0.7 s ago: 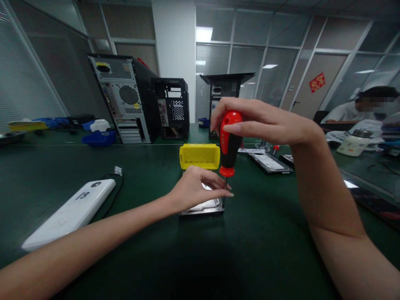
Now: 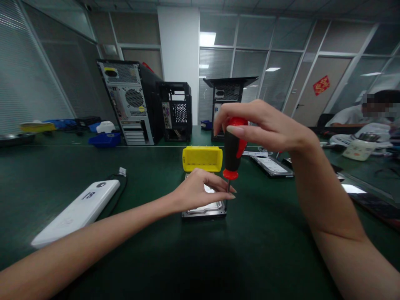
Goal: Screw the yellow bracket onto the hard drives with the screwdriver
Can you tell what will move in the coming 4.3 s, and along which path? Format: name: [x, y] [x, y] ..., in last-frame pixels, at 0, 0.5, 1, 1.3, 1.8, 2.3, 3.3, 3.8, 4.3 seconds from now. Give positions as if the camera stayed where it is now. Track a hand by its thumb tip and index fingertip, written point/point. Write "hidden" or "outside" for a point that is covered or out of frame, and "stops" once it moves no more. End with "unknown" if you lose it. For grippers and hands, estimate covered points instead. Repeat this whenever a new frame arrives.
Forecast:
left hand: [234, 200]/[235, 198] [237, 199]/[235, 193] [236, 197]/[235, 195] [236, 198]/[235, 196] [235, 201]/[236, 195] [235, 199]/[236, 195] [232, 224]/[232, 210] [236, 222]/[233, 212] [227, 226]/[238, 211]
right hand: [226, 134]/[218, 138] [219, 144]/[222, 138] [228, 133]/[205, 131] [222, 141]/[214, 138] [231, 141]/[207, 129] [229, 143]/[213, 137] [231, 145]/[218, 138] [224, 142]/[209, 134] [226, 135]/[207, 133]

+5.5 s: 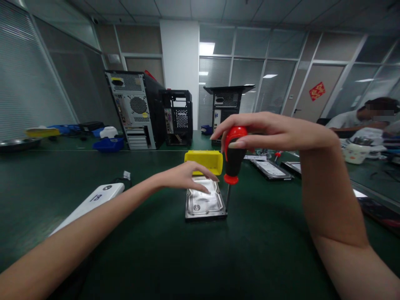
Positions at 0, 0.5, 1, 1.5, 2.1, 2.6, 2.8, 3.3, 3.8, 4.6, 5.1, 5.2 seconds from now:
red and black screwdriver: [234, 162] [238, 161] [238, 158] [239, 158] [240, 158] [231, 158] [226, 158] [228, 159] stops
left hand: [210, 192]/[216, 182] [186, 164]/[185, 164] [193, 178]/[191, 179] [194, 173]/[182, 176] [201, 177]/[190, 182] [225, 180]/[223, 178] [232, 184]/[229, 179] [237, 179]/[233, 171] [238, 183]/[236, 176] [239, 180]/[236, 167] [238, 175]/[231, 160] [237, 176]/[230, 159]
right hand: [237, 146]/[213, 140] [238, 134]/[221, 139] [233, 133]/[226, 144] [229, 138]/[230, 144] [230, 137]/[237, 146] [216, 138]/[227, 142] [211, 138]/[218, 140] [219, 146]/[211, 141] [226, 159]/[217, 149] [230, 146]/[216, 140] [226, 146]/[215, 139] [225, 148]/[216, 140]

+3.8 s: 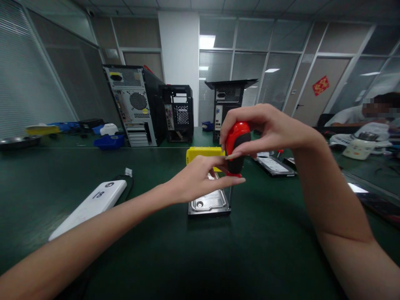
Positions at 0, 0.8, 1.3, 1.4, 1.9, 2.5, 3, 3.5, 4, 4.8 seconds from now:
left hand: [243, 180]/[241, 172] [245, 176]/[241, 164] [243, 172]/[235, 157] [243, 172]/[234, 155] [245, 175]/[236, 158] [245, 172]/[239, 162] [245, 172]/[240, 163] [246, 185]/[242, 172] [248, 183]/[246, 175] [246, 173]/[241, 165]
right hand: [232, 155]/[223, 145] [237, 141]/[221, 135] [232, 142]/[220, 135] [231, 144]/[221, 135] [222, 146]/[212, 137] [223, 145]/[216, 138] [223, 145]/[216, 138] [233, 139]/[221, 138] [235, 144]/[223, 137] [228, 143]/[223, 138]

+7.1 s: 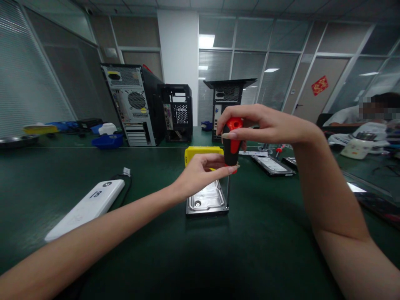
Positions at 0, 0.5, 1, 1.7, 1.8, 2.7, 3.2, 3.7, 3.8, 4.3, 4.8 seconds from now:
left hand: [238, 171]/[240, 161] [238, 170]/[242, 163] [238, 171]/[243, 166] [241, 179]/[238, 166] [239, 177]/[235, 164] [239, 176]/[240, 168] [241, 176]/[237, 164] stops
right hand: [231, 138]/[217, 133] [240, 139]/[217, 132] [240, 148]/[218, 133] [227, 146]/[225, 137] [229, 140]/[222, 136] [237, 130]/[215, 133] [228, 126]/[214, 136] [222, 136]/[226, 140] [225, 130]/[222, 140] [229, 134]/[213, 135] [227, 132]/[215, 135]

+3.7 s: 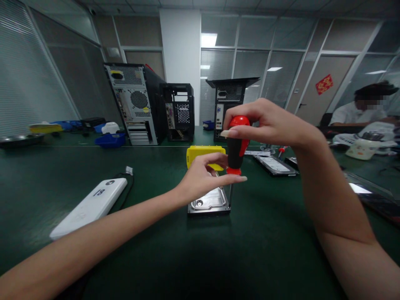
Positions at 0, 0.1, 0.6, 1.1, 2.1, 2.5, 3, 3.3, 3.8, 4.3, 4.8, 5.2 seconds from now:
red and black screwdriver: [236, 154] [236, 154] [235, 154] [236, 154] [239, 154] [237, 152] [238, 151] [236, 151] [241, 152] [240, 150] [242, 154] [259, 130]
left hand: [247, 179]/[239, 163] [246, 179]/[239, 163] [245, 179]/[241, 166] [245, 178]/[240, 166] [244, 178]/[240, 170] [242, 172]/[241, 168] [244, 176]/[241, 170] [243, 176]/[242, 169] [246, 179]/[245, 169] [245, 176]/[238, 164] [240, 175]/[244, 165] [198, 161]/[203, 153]
right hand: [226, 136]/[230, 140] [229, 129]/[226, 139] [233, 133]/[217, 134] [231, 131]/[218, 134] [230, 134]/[220, 136] [231, 126]/[223, 133] [230, 128]/[229, 135] [228, 134]/[228, 135] [222, 127]/[244, 136] [223, 123]/[249, 135] [240, 147]/[231, 133] [264, 118]/[255, 117]

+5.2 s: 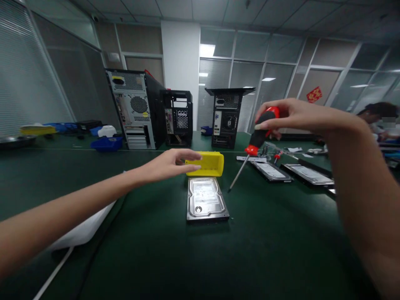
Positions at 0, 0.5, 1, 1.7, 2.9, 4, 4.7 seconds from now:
red and black screwdriver: [257, 140] [269, 180] [293, 182] [294, 188] [293, 191] [301, 191] [300, 193]
small silver screw: [233, 218] [233, 218] [235, 221] [238, 224] [236, 232] [236, 232] hidden
left hand: [199, 169]/[204, 160] [199, 234]/[203, 195] [238, 222]/[245, 217] [237, 222]/[243, 217] [234, 210]/[233, 210] [240, 225]/[244, 226] [246, 232]/[249, 235]
right hand: [261, 130]/[252, 128] [278, 182]/[280, 178] [299, 175]/[299, 173] [299, 177]/[295, 175] [302, 186]/[301, 179] [311, 184]/[309, 175] [309, 186]/[310, 179]

